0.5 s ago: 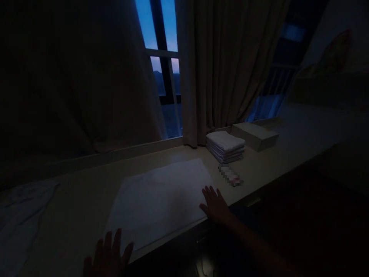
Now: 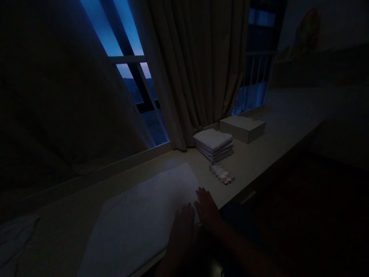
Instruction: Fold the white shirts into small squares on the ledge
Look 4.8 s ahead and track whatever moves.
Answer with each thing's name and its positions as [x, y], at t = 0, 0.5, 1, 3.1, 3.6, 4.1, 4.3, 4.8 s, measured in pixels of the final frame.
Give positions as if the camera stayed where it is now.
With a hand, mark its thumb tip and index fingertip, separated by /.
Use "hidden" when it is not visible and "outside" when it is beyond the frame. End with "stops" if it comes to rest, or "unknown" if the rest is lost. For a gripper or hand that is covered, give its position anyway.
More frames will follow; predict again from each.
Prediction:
left hand: [194, 227]/[194, 210] [213, 216]/[215, 201] [216, 222]/[214, 199] unknown
right hand: [196, 204]/[195, 192] [183, 208]/[189, 192] [179, 182]/[188, 171] unknown

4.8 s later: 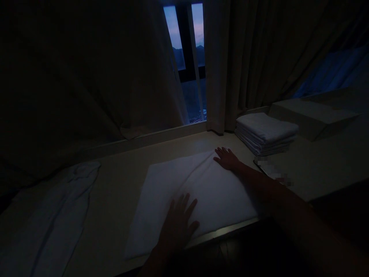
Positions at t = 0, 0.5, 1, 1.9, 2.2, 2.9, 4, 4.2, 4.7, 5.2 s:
white shirt: [190, 194] [190, 194] [190, 194] [190, 194] [190, 194] [190, 194] [176, 211] [180, 200] [189, 190] [194, 193]
right hand: [215, 157]/[216, 150] [194, 215]/[191, 194] [234, 183]/[236, 170] [230, 200]/[231, 183] [216, 204]/[216, 186] [217, 204]/[217, 187] [289, 151]/[279, 144] [256, 127]/[251, 124] unknown

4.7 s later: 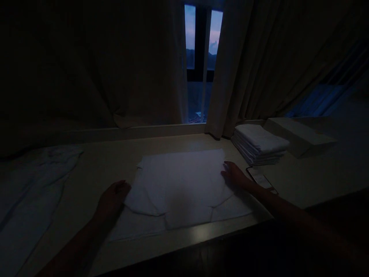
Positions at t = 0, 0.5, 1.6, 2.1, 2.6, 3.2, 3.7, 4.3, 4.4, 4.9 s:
white shirt: [181, 191] [186, 197] [189, 194] [179, 198] [180, 197] [169, 208] [164, 211] [168, 208] [169, 207] [176, 201]
left hand: [131, 184]/[127, 182] [135, 226]/[128, 213] unknown

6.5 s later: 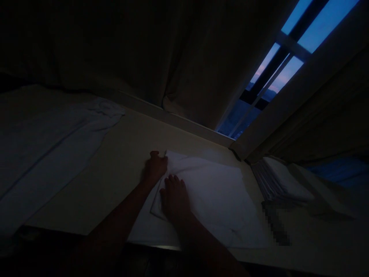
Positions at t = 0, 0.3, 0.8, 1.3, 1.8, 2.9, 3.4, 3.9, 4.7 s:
white shirt: [202, 200] [206, 202] [200, 200] [200, 200] [200, 200] [213, 204] [212, 202] [214, 204] [215, 207]
left hand: [167, 158]/[162, 153] [173, 190]/[177, 176] [179, 204]/[173, 183] [174, 202]/[170, 182] [203, 262]/[214, 228] [195, 234]/[191, 228] [196, 230]/[190, 227] [196, 237]/[197, 234] [193, 231]/[195, 223]
right hand: [162, 192]/[164, 179] [177, 173]/[176, 164] [158, 163]/[164, 154] [172, 162]/[176, 151] [252, 242]/[256, 226] [222, 248]/[221, 241] [213, 233]/[215, 230] [216, 233]/[217, 228] [237, 240]/[236, 234]

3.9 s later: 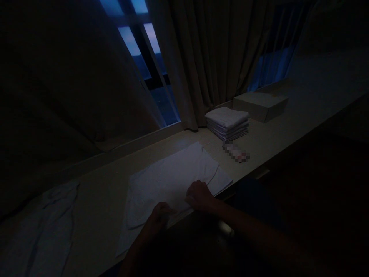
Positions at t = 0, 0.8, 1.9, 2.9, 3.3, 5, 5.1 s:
right hand: [186, 200]/[188, 196] [204, 190]/[203, 187] [215, 163]/[216, 163] [210, 163]/[215, 161] [212, 166]/[214, 165] unknown

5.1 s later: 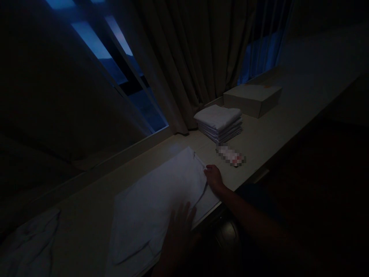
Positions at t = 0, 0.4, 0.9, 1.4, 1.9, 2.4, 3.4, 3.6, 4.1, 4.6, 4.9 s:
right hand: [204, 170]/[206, 167] [202, 170]/[207, 166] [204, 168]/[203, 173] [195, 183]/[198, 166] [208, 164]/[208, 157] [202, 179]/[196, 173] unknown

